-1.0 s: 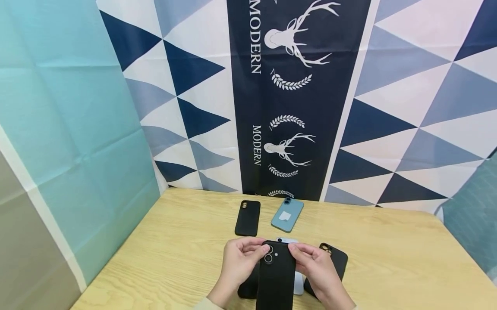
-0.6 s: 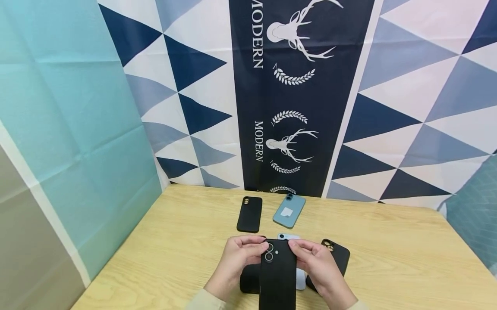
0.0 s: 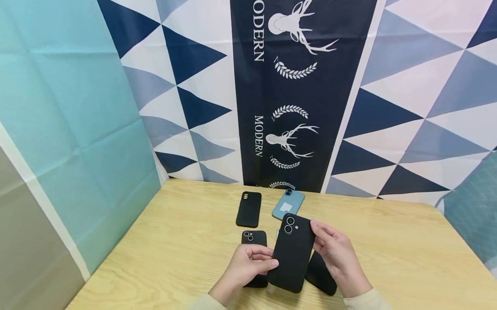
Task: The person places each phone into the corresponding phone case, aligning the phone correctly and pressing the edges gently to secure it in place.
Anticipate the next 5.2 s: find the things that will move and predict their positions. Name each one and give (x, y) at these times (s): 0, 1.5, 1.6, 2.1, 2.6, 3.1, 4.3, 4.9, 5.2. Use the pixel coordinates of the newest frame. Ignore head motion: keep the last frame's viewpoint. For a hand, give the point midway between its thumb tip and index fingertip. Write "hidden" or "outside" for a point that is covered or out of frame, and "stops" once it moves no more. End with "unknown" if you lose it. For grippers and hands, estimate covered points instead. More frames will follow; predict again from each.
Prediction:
phone in black case with vertical lenses: (291, 252) (237, 242) (234, 242) (229, 247) (226, 250) stops
pale blue-white phone: (306, 267) (306, 267) (306, 267) (306, 267) (306, 267) (306, 267) (306, 267) (293, 257) (294, 257)
black phone case with diagonal lens holes: (322, 271) (322, 271) (322, 271) (322, 271) (322, 271) (334, 261) stops
left hand: (284, 258) (235, 247) (232, 248) (227, 253) (225, 255) (222, 259) (277, 249) (305, 254) (304, 257)
right hand: (318, 223) (330, 257) (330, 258) (330, 260) (331, 260) (333, 260) (336, 255) (336, 260) (334, 261)

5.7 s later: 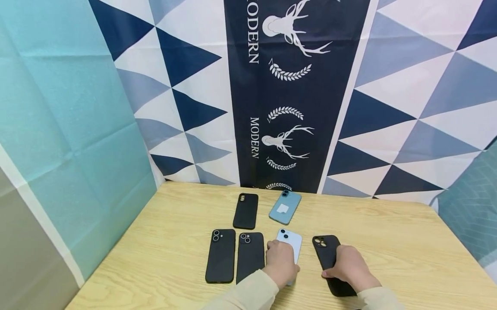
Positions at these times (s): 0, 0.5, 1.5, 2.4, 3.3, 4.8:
pale blue-white phone: (287, 256) (287, 255) (286, 256) (285, 257) (287, 251) (279, 247)
black phone case with diagonal lens holes: (333, 264) (333, 264) (340, 265) (338, 267) (325, 255) (296, 247)
left hand: (299, 261) (297, 258) (290, 251) (284, 248) (285, 244) (287, 240)
right hand: (338, 267) (340, 265) (352, 260) (353, 259) (342, 247) (315, 239)

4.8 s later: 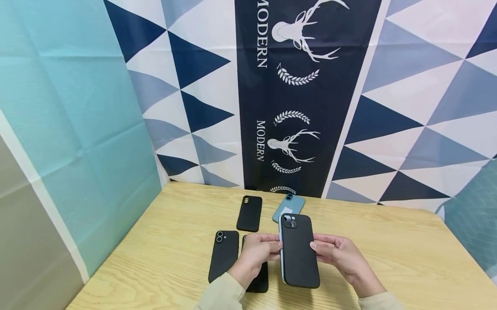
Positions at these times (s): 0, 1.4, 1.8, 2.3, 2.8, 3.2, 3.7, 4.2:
pale blue-white phone: (283, 250) (283, 252) (295, 255) (286, 242) (285, 242) (293, 229) (290, 229) (288, 229)
black phone case with diagonal lens holes: (300, 250) (297, 252) (296, 255) (286, 242) (285, 242) (293, 229) (290, 229) (288, 229)
left hand: (291, 243) (292, 243) (294, 245) (283, 233) (284, 234) (294, 253) (291, 255) (288, 250)
right hand: (319, 242) (314, 245) (313, 243) (305, 257) (302, 258) (310, 248) (309, 248) (309, 243)

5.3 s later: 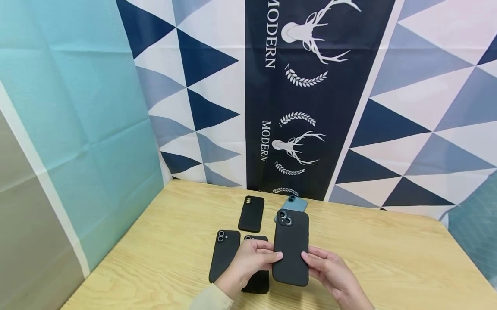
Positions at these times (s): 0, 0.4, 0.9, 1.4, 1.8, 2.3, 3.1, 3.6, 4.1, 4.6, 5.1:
pale blue-white phone: (291, 247) (290, 246) (289, 244) (289, 253) (294, 259) (289, 263) (289, 265) (289, 269) stops
black phone case with diagonal lens holes: (291, 247) (290, 246) (289, 244) (289, 253) (294, 259) (289, 263) (289, 265) (289, 269) stops
left hand: (289, 254) (290, 252) (287, 250) (289, 258) (293, 265) (290, 247) (291, 248) (292, 252) (293, 253) (295, 243) (290, 242)

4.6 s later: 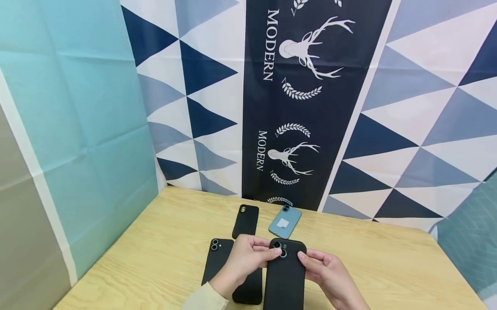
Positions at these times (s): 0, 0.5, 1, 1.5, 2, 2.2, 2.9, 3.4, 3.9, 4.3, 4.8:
pale blue-white phone: (284, 278) (280, 278) (281, 283) (283, 284) (282, 284) (281, 285) (280, 280) (285, 276) (285, 271) (281, 258) (285, 263)
black phone case with diagonal lens holes: (284, 278) (280, 278) (281, 283) (283, 284) (282, 284) (281, 285) (280, 280) (285, 276) (285, 271) (281, 258) (285, 263)
left hand: (289, 249) (284, 249) (287, 256) (290, 256) (287, 249) (286, 248) (282, 242) (285, 251) (286, 264) (282, 251) (274, 255)
right hand: (302, 254) (298, 252) (298, 251) (301, 253) (299, 252) (299, 252) (294, 276) (298, 272) (297, 266) (294, 264) (298, 269)

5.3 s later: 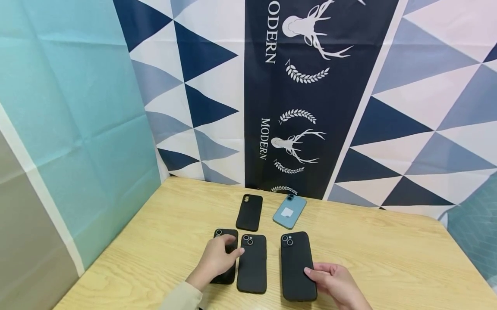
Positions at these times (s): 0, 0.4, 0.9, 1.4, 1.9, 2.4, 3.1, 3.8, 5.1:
left hand: (248, 245) (237, 257) (238, 261) (237, 260) (237, 260) (237, 260) (237, 260) (237, 262) (265, 220)
right hand: (312, 269) (310, 274) (307, 279) (316, 278) (319, 285) (320, 280) (305, 240) (298, 212) (297, 215)

